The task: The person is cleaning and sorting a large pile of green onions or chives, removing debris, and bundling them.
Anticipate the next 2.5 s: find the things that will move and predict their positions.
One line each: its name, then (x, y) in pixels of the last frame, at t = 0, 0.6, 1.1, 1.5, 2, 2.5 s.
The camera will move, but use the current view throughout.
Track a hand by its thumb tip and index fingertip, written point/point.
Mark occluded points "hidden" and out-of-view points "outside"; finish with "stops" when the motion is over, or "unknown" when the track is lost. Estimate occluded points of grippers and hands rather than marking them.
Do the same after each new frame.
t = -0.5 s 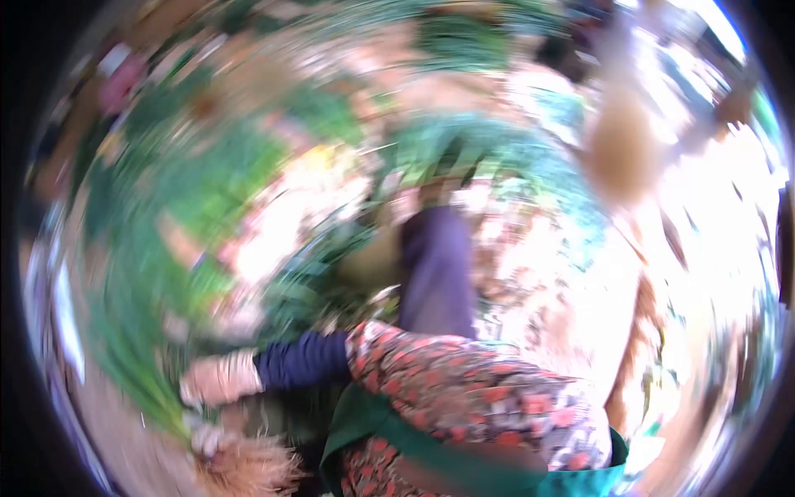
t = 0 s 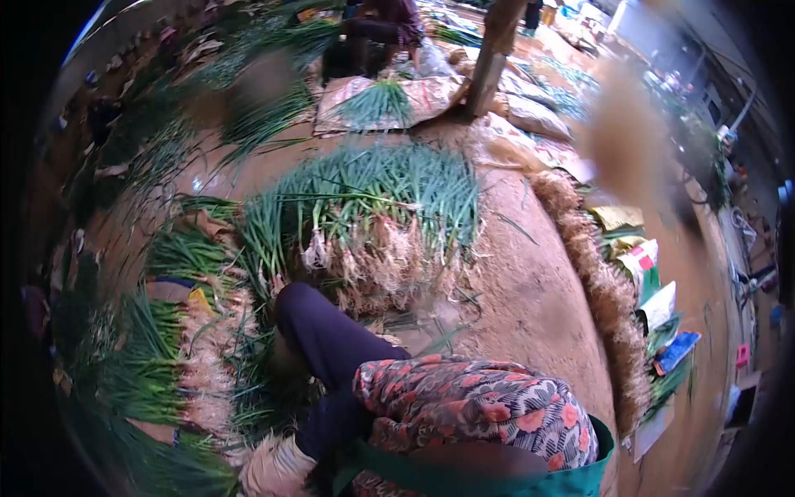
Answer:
bunch of green onions: (199, 475) outside hidden outside stops
left hand: (243, 406)/(244, 400) outside unknown
right hand: (232, 453)/(227, 452) outside (281, 465)/(281, 462) (285, 448)/(289, 439) (301, 440)/(300, 438) (267, 488)/(250, 482)

